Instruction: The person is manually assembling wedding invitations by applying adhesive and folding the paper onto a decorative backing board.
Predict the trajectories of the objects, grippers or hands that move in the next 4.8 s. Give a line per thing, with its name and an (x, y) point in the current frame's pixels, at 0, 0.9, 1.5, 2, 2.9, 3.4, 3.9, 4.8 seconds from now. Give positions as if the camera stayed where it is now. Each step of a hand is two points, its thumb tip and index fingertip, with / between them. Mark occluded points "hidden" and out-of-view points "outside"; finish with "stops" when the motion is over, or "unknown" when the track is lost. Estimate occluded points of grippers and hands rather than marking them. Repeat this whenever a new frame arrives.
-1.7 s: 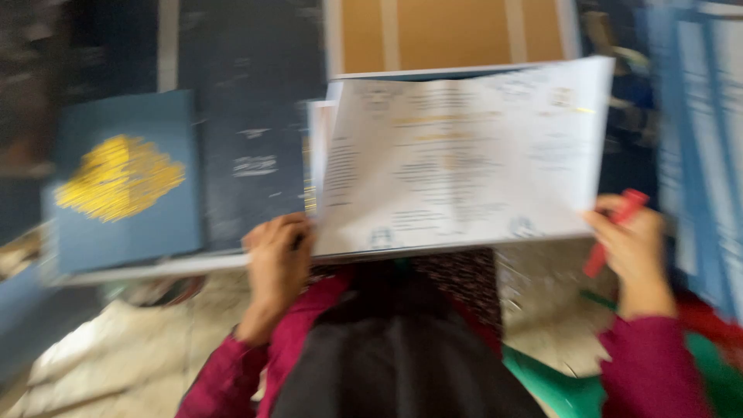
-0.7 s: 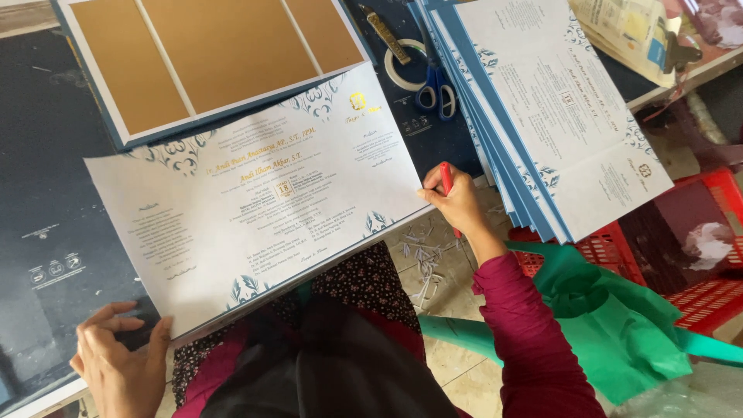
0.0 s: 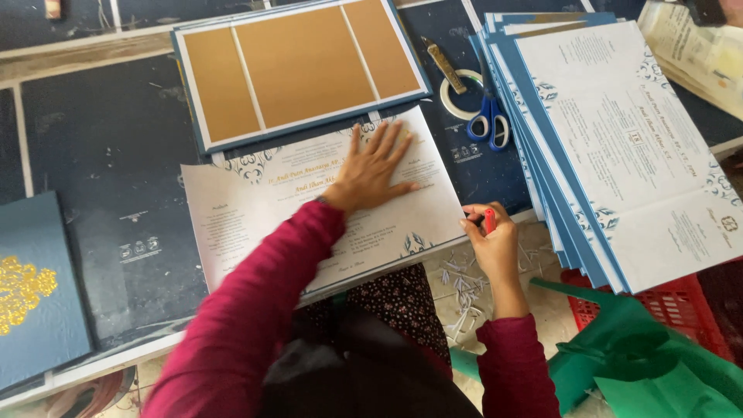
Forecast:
red stick tool: (491, 226) (489, 229) (447, 306) (402, 198) (428, 283) (422, 269) (401, 176) (318, 354)
left hand: (421, 186)/(411, 135) (365, 274)/(344, 211) (403, 254)/(384, 195) (406, 253)/(377, 195) (405, 255)/(375, 194) (211, 270)/(174, 243) (218, 267)/(202, 263) (216, 263)/(208, 271)
right hand: (461, 222)/(464, 211) (454, 212)/(455, 214) (422, 264)/(424, 244) (380, 166)/(376, 151) (416, 265)/(414, 244) (412, 252)/(408, 230) (390, 142)/(384, 129) (297, 310)/(297, 290)

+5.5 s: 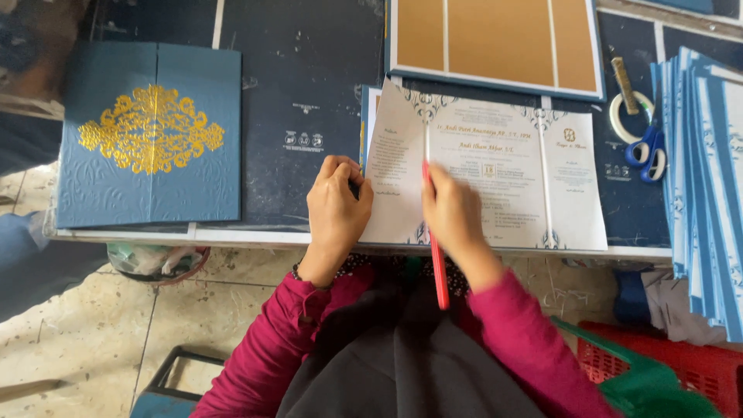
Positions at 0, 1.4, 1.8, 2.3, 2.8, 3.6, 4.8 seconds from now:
red stick tool: (435, 236) (492, 232) (599, 278) (609, 166) (620, 264) (585, 192) (518, 235)
left hand: (365, 185)/(357, 190) (360, 183)/(354, 187) (358, 191)/(350, 189) (325, 184)/(329, 184) (327, 187)/(332, 187) (337, 188)/(338, 186) (348, 190)/(346, 187)
right hand: (425, 185)/(425, 176) (496, 187)/(493, 170) (595, 243)/(600, 224) (583, 134)/(576, 126) (583, 249)/(578, 230) (546, 176)/(534, 163) (474, 242)/(460, 219)

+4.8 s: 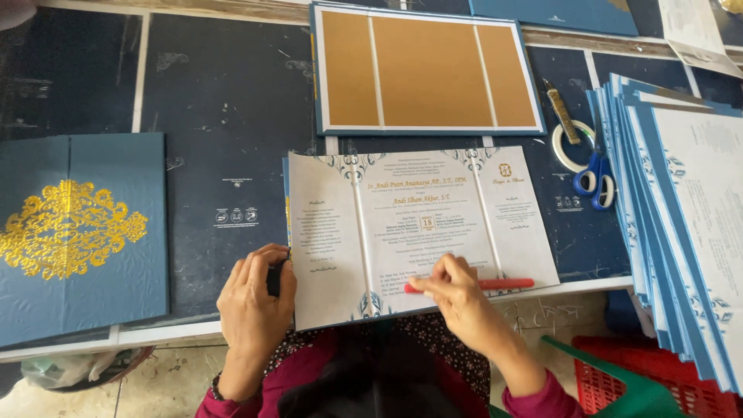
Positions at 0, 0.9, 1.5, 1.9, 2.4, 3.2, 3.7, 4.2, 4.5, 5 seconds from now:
red stick tool: (469, 286) (407, 171) (377, 174) (372, 293) (360, 248) (526, 195) (515, 207) (316, 204) (409, 248) (558, 319)
left hand: (284, 263)/(282, 259) (287, 264)/(285, 261) (286, 264)/(284, 263) (280, 265)/(279, 258) (276, 265)/(268, 253) (290, 263)/(288, 252) (289, 266)/(289, 253) (267, 268)/(262, 258) (294, 293)/(298, 273) (332, 330)/(325, 282)
right hand: (429, 294)/(407, 277) (362, 167)/(356, 164) (332, 177)/(327, 174) (328, 314)/(318, 319) (308, 260)/(309, 272) (528, 159)/(529, 145) (515, 172)/(512, 159) (289, 188)/(275, 167) (302, 328)/(286, 321) (555, 307)/(567, 279)

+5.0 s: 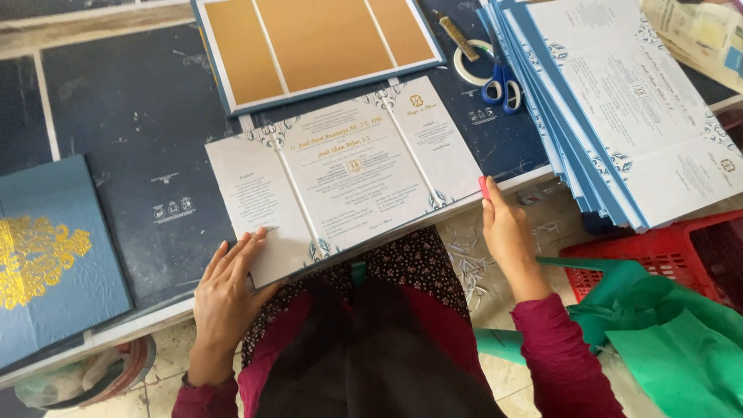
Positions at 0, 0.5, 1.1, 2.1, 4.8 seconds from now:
red stick tool: (492, 215) (451, 230) (438, 243) (444, 102) hidden
left hand: (286, 279)/(262, 236) (283, 278)/(262, 238) (267, 254)/(251, 237) (239, 234)/(212, 210) (287, 101)/(283, 94)
right hand: (486, 204)/(490, 178) (443, 223)/(443, 193) (427, 233)/(423, 196) (428, 90)/(415, 73) (652, 265)/(644, 262)

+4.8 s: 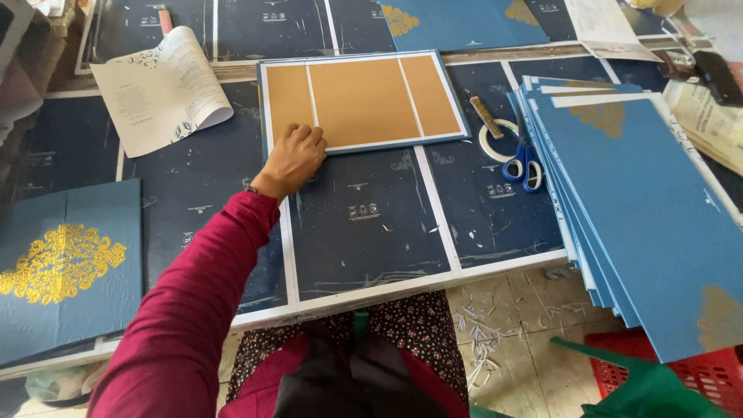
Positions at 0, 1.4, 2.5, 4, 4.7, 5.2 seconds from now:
red stick tool: hidden (564, 354) (452, 178) (490, 297) (370, 306) (354, 197)
blue and gold backing board: (362, 102) (372, 57) (350, 226) (344, 229) (339, 227) (336, 227)
left hand: (320, 154)/(317, 148) (305, 51)/(300, 47) (329, 304)/(300, 232) (324, 315)/(303, 236) (316, 314)/(303, 239) (319, 324)/(300, 240)
right hand: (679, 376)/(670, 370) (537, 340)/(539, 378) (406, 158)/(415, 160) (432, 268)/(440, 274) (311, 298)/(319, 300) (305, 183)/(314, 183)

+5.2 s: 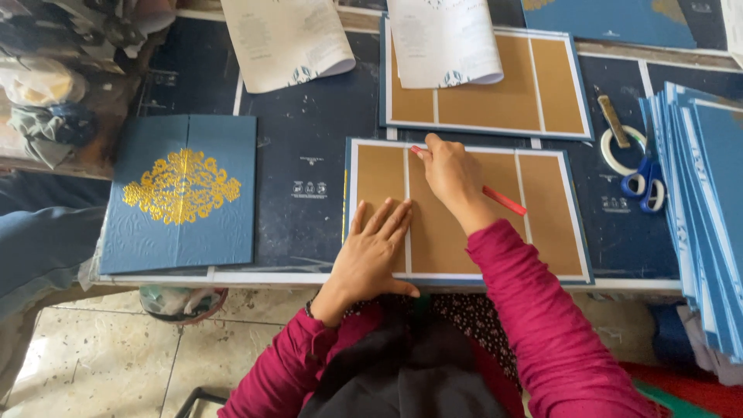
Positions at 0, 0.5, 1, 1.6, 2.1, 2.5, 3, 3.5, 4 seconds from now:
red stick tool: (469, 181) (458, 188) (551, 296) (527, 269) (488, 280) (534, 288) (584, 296) (628, 304) (623, 305)
white printed invitation sheet: (288, 41) (288, 41) (284, 16) (526, 38) outside (648, 297) (647, 302) (479, 223) (469, 222)
left hand: (419, 302)/(411, 214) (422, 286)/(412, 208) (369, 58)/(348, 41) (383, 77)/(363, 70) (483, 217)/(466, 205) (542, 316)/(561, 303) (442, 237)/(438, 234) (336, 256)/(331, 260) (344, 260)/(338, 262)
right hand: (421, 157)/(428, 158) (411, 161)/(415, 162) (546, 273)/(535, 275) (513, 240)/(512, 230) (478, 243)/(479, 241) (498, 241)/(504, 242) (663, 251)/(671, 250) (610, 271)/(617, 274) (604, 272)/(609, 274)

